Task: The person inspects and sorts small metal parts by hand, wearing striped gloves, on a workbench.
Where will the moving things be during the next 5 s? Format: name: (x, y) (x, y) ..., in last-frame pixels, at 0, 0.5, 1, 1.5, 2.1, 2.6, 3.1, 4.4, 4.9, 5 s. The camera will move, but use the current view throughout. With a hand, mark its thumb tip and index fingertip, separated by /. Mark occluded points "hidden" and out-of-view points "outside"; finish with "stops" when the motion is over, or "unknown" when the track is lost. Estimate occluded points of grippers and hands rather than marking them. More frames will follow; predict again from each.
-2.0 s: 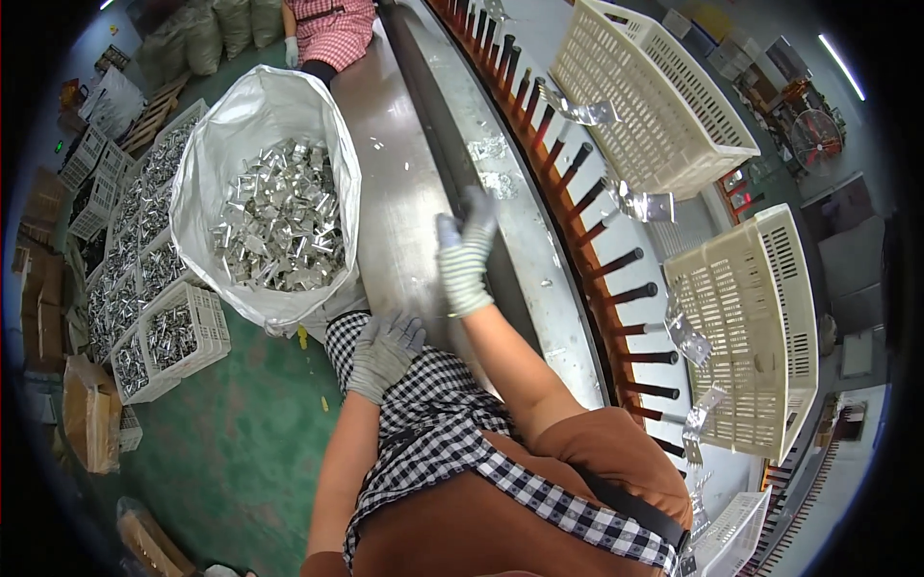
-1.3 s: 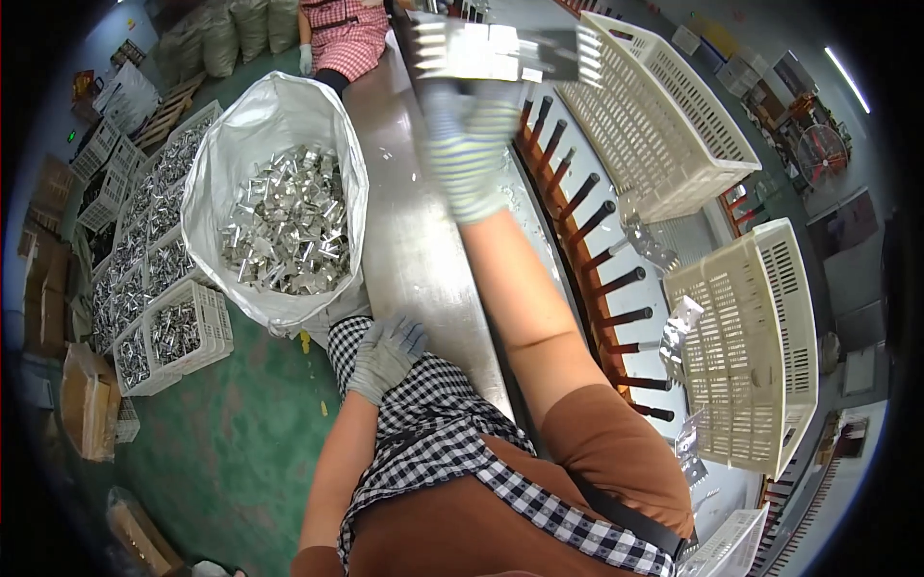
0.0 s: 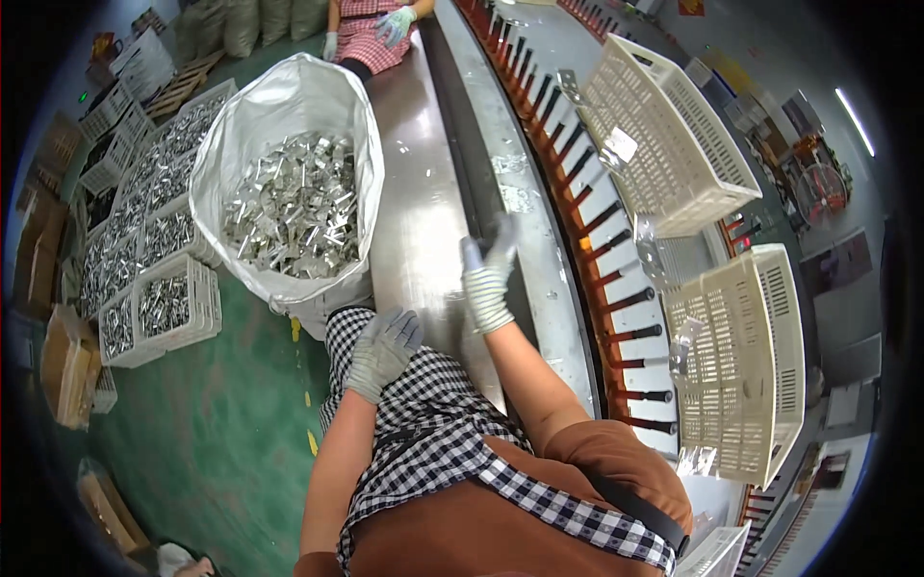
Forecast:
shiny metal bracket: (650, 252) (597, 56) hidden hidden hidden hidden hidden hidden hidden hidden
shiny metal bracket: hidden hidden (702, 414) (702, 414) (702, 414) (702, 414) (507, 80) hidden hidden hidden
right hand: (463, 244)/(497, 215) (548, 76)/(572, 72) (368, 212)/(375, 187) (551, 163)/(589, 157) (353, 206)/(360, 174) (554, 211)/(601, 205) (432, 120)/(447, 90) (582, 138)/(596, 132) (346, 254)/(347, 231) (365, 259)/(360, 250)

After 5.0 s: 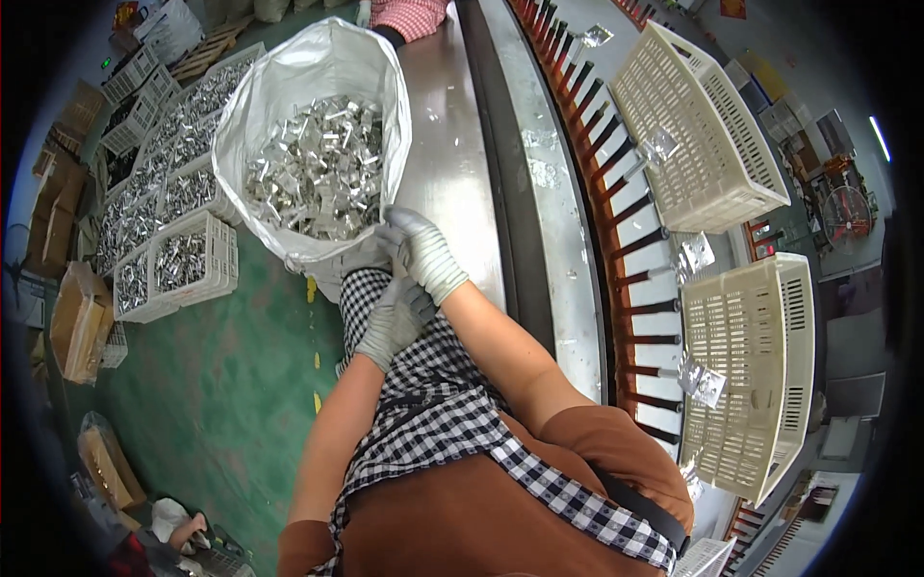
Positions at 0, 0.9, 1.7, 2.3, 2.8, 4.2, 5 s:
shiny metal bracket: hidden (679, 225) (349, 92) hidden hidden hidden hidden
shiny metal bracket: hidden (690, 440) (690, 440) (690, 440) (391, 76) hidden hidden
shiny metal bracket: hidden hidden hidden hidden hidden (685, 380) (698, 136)
left hand: (394, 276)/(424, 279) (470, 341)/(473, 348) (451, 298)/(463, 303) (439, 297)/(454, 301) (434, 296)/(447, 300) (427, 294)/(444, 300) (435, 296)/(449, 298)
right hand: (391, 215)/(387, 207) (570, 160)/(596, 156) (378, 146)/(380, 121) (601, 132)/(631, 134) (402, 113)/(413, 81) (506, 189)/(537, 168) (637, 117)/(686, 121)

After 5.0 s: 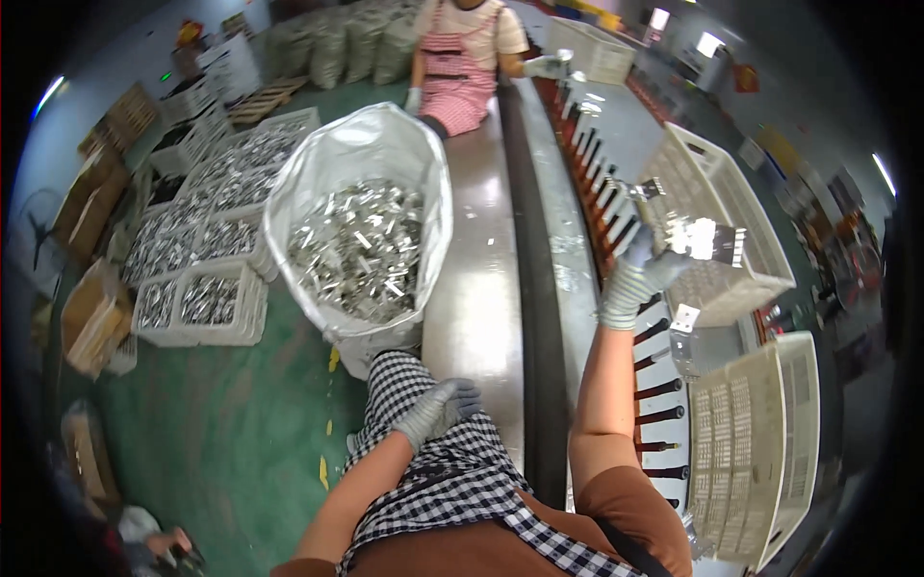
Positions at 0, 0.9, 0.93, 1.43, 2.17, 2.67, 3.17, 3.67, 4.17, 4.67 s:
shiny metal bracket: hidden hidden hidden (699, 535) (699, 535) (687, 308) (470, 158) hidden hidden hidden
shiny metal bracket: hidden hidden hidden hidden hidden hidden (703, 528) (703, 528) (703, 528) (690, 230)
left hand: (458, 383)/(470, 385) (440, 376)/(457, 381) (440, 376)/(457, 382) (437, 375)/(458, 383) (429, 373)/(450, 380) (438, 375)/(458, 379) (438, 374)/(456, 376) (442, 380)/(457, 379) (427, 376)/(447, 375) (434, 377)/(452, 374)
right hand: (647, 225)/(689, 224) (555, 318)/(592, 302) (565, 319)/(604, 306) (602, 321)/(638, 316) (613, 334)/(652, 331) (632, 295)/(669, 293) (420, 213)/(439, 199) (404, 362)/(404, 348) (569, 313)/(614, 301) (645, 204)/(672, 190)

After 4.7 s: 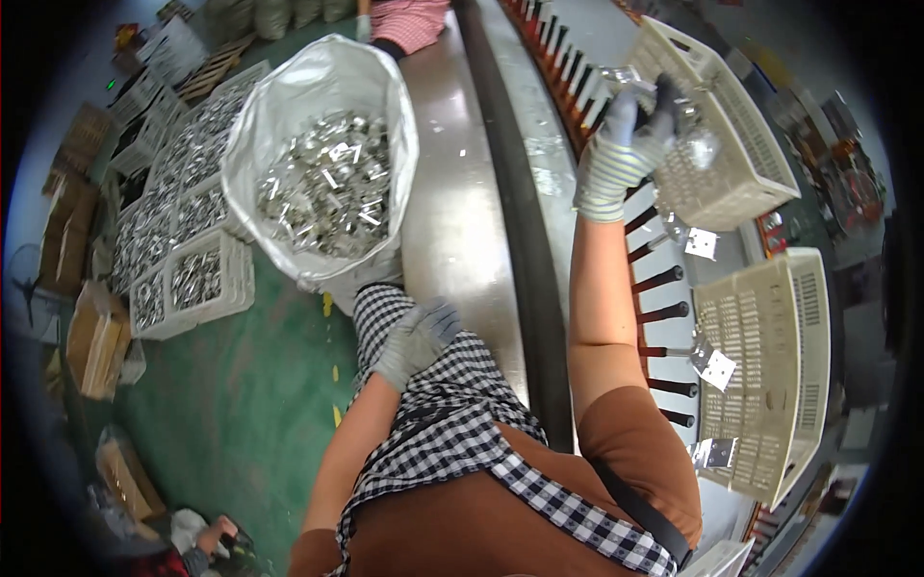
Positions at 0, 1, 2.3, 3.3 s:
left hand: (420, 306)/(439, 301) (416, 309)/(436, 305) (407, 320)/(403, 310) (527, 409)/(543, 363)
right hand: (626, 94)/(656, 80) (561, 220)/(605, 208) (444, 295)/(449, 274) (578, 87)/(603, 85)

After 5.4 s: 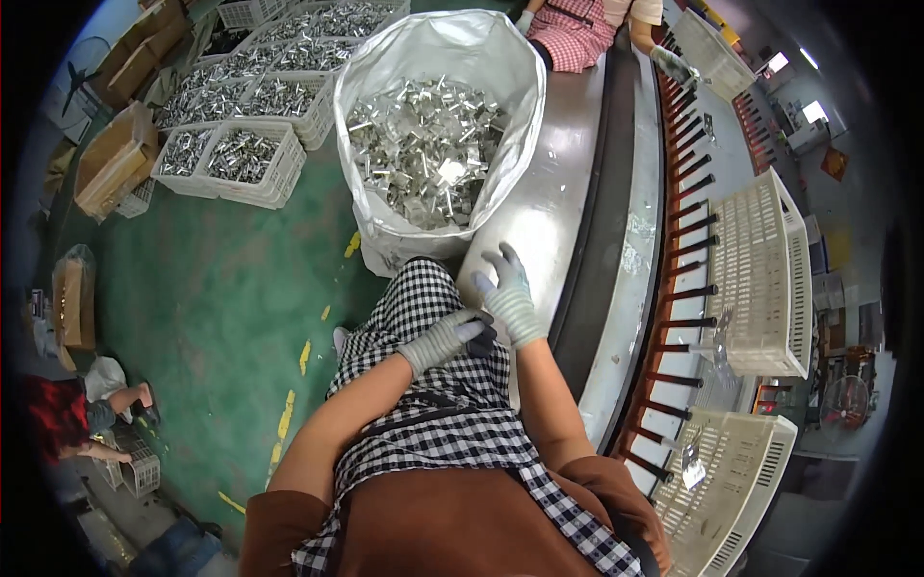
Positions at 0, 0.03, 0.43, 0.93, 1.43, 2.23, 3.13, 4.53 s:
shiny metal bracket: hidden hidden (707, 387) (717, 314) (529, 130) hidden hidden hidden
left hand: (483, 327)/(492, 322) (484, 326)/(491, 321) (472, 318)/(479, 317) (470, 320)/(477, 318) (475, 321)/(481, 317) (452, 314)/(461, 307) (462, 317)/(469, 315) (463, 315)/(470, 312)
right hand: (478, 275)/(489, 252) (481, 285)/(491, 264) (618, 295)/(640, 289) (687, 281)/(712, 291) (504, 190)/(534, 166) (661, 304)/(694, 320) (494, 275)/(514, 251) (534, 142)/(558, 122)

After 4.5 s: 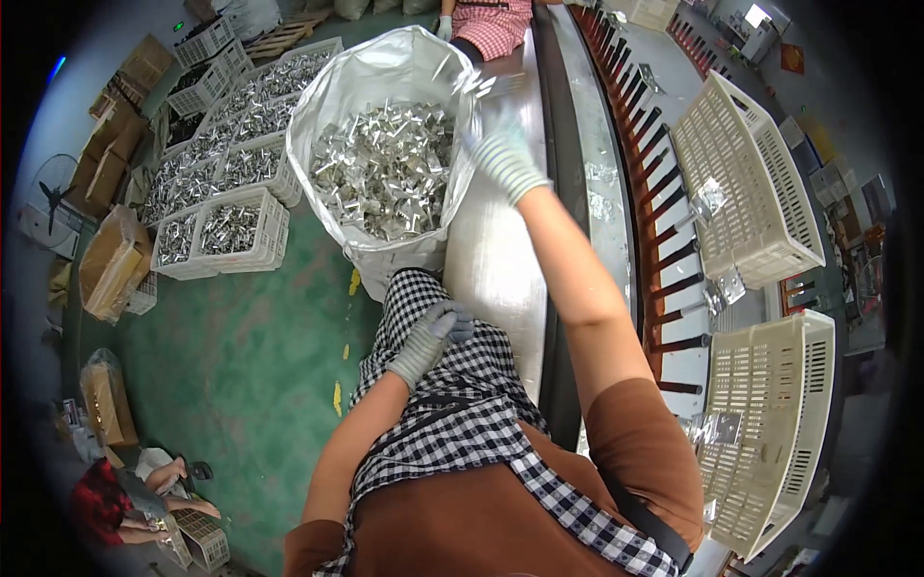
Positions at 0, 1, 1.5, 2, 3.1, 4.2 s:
shiny metal bracket: hidden (690, 165) (701, 43) hidden hidden hidden
right hand: (466, 129)/(483, 103) (661, 154)/(681, 158) (612, 50)/(656, 43) (439, 233)/(452, 206) (646, 209)/(680, 209) (614, 60)/(639, 60)

